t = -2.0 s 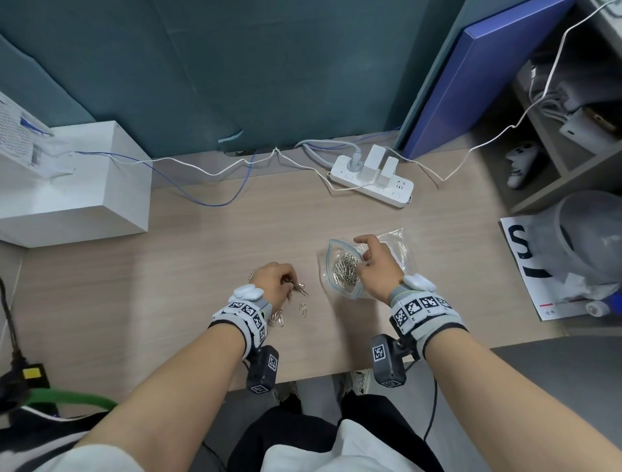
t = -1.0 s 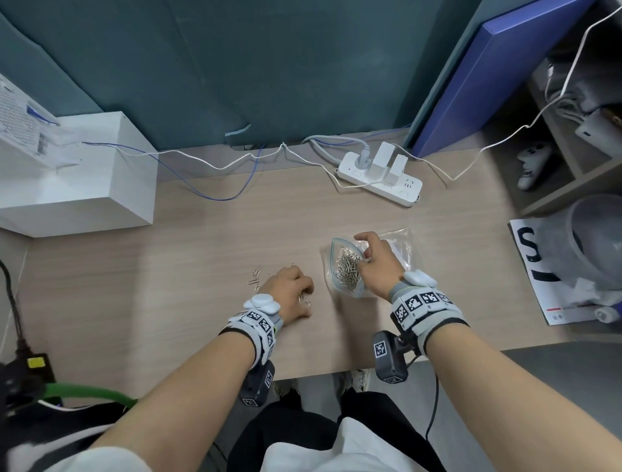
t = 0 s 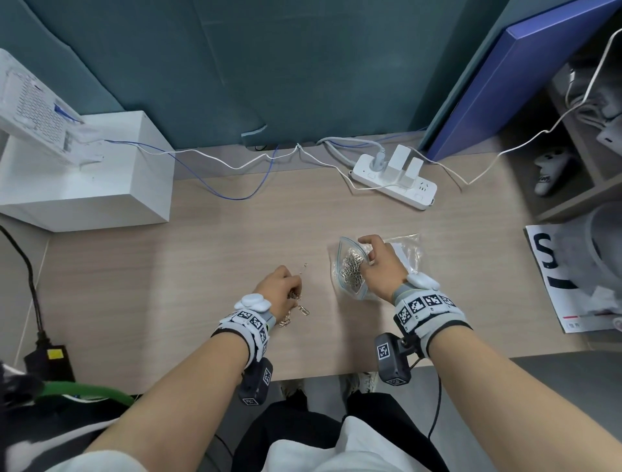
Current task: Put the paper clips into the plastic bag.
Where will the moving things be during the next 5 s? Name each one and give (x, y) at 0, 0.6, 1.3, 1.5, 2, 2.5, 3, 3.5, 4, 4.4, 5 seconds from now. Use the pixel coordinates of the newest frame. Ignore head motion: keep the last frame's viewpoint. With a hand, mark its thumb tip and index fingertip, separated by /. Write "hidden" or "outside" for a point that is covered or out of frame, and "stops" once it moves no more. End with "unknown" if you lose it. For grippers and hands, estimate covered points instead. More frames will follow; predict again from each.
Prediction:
clear zip plastic bag: (371, 265) (374, 268) (371, 269) (371, 269) (371, 271) (371, 270) (370, 269) (372, 269) (367, 271) stops
bunch of silver paper clips: (295, 306) (344, 271) (294, 307) (300, 307) (288, 315) (296, 308) (290, 304) (351, 274) (293, 302) (300, 302) (339, 276)
left hand: (293, 304)/(296, 295) (344, 279)/(347, 271) (297, 307)/(307, 292) (303, 321)/(317, 287) (295, 302)/(299, 298) (290, 307)/(292, 300) (296, 282)/(301, 279) (328, 258)/(336, 258) (290, 305)/(292, 288) (299, 309)/(299, 293) (336, 280)/(340, 270)
right hand: (365, 264)/(358, 241) (365, 269)/(356, 246) (368, 271)/(358, 247) (368, 272)/(358, 248) (370, 274)/(360, 250) (368, 273)/(358, 250) (367, 273)/(359, 249) (373, 271)/(363, 247) (359, 270)/(350, 246) (358, 276)/(348, 253) (359, 278)/(349, 255)

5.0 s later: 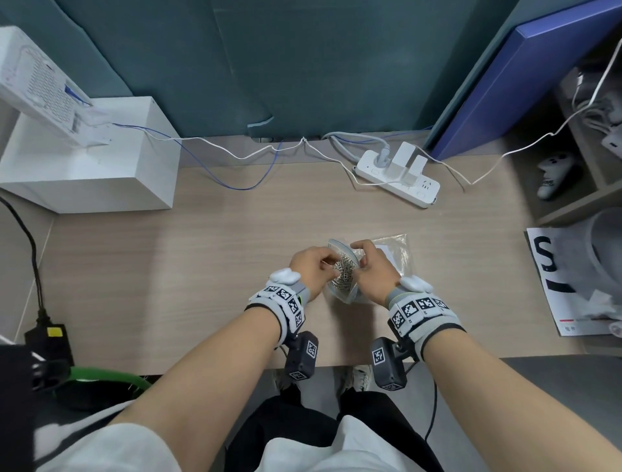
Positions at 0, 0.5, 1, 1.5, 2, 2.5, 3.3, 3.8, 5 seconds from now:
bunch of silver paper clips: (338, 269) (300, 292) (285, 302) (290, 297) (337, 275) (289, 294) (275, 304) (284, 300) (274, 305)
left hand: (335, 273)/(339, 263) (302, 301)/(305, 291) (280, 316)/(292, 299) (286, 298)/(288, 293) (320, 282)/(326, 273) (294, 304)/(294, 282) (275, 319)/(282, 298) (274, 300)/(283, 298) (278, 319)/(283, 301)
right hand: (358, 272)/(349, 249) (352, 272)/(345, 257) stops

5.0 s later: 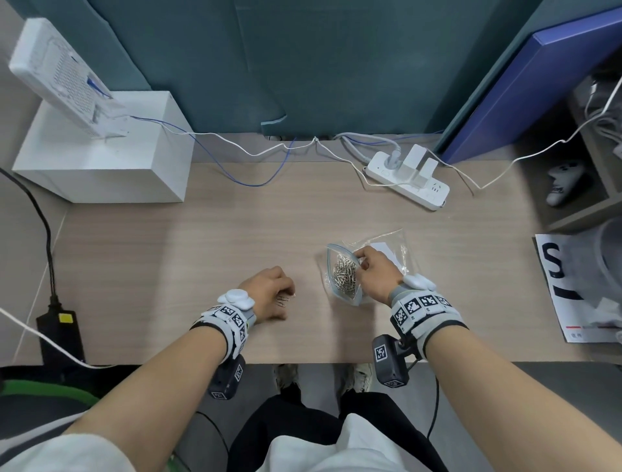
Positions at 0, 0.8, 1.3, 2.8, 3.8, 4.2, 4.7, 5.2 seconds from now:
bunch of silver paper clips: (282, 300) (341, 275) (342, 274) (336, 276) stops
left hand: (285, 314)/(291, 296) (285, 299)/(284, 296) (296, 281)/(295, 280) (290, 292)/(290, 288) (308, 281)/(312, 277) (263, 289)/(271, 280) (287, 281)/(283, 280) (291, 283)/(289, 283)

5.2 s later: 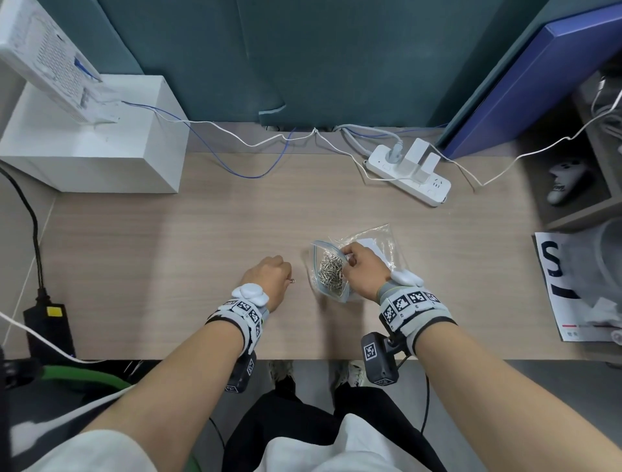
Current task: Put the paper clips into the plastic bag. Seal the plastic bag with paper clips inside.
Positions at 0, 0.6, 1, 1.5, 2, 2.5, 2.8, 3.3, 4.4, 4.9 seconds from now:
clear zip plastic bag: (352, 264) (352, 263) (353, 263) (354, 264) (353, 264) (347, 253) (351, 225) (353, 212) (377, 239) (377, 241)
bunch of silver paper clips: (329, 272) (330, 272) (331, 271) (332, 272) (333, 272) (341, 257) (352, 237) (346, 238) (365, 258) (366, 259)
left hand: (288, 279)/(286, 278) (283, 279)/(286, 274) (310, 275)/(307, 269) (291, 283)/(288, 279) (321, 270)/(323, 264) (307, 247)/(318, 243) (312, 212)/(313, 209) (304, 188)/(303, 187) (393, 219)/(386, 216) (390, 221)/(382, 214)
right hand: (347, 267)/(339, 256) (346, 266)/(337, 256) (348, 264)/(340, 256) (350, 266)/(341, 257) (350, 267)/(343, 253) (366, 265)/(356, 271) (382, 239)/(399, 238) (414, 194)/(414, 193) (401, 222)/(406, 201) (395, 223)/(398, 221)

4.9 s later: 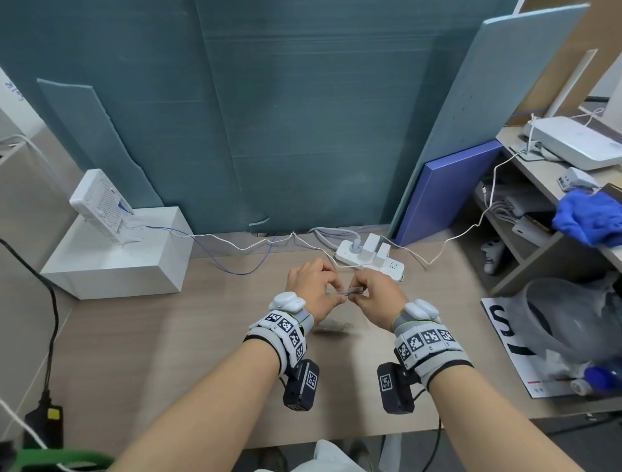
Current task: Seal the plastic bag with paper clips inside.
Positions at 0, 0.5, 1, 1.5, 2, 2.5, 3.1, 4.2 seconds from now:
clear zip plastic bag: (339, 312) (337, 312) (334, 312) (330, 311) (330, 318) (329, 319) (325, 313) (339, 293)
left hand: (346, 295)/(339, 291) (339, 294)/(334, 290) (334, 292)/(329, 290) (332, 290)/(327, 288) (322, 296)/(319, 294) (323, 299)/(317, 296) (312, 290)/(308, 292) (309, 276)/(299, 265)
right hand: (351, 297)/(352, 295) (344, 292)/(346, 291) (343, 291)/(344, 292) (339, 293)/(338, 293) (337, 296)/(336, 295) (328, 297)/(327, 297) (323, 293)/(324, 294) (368, 268)/(374, 255)

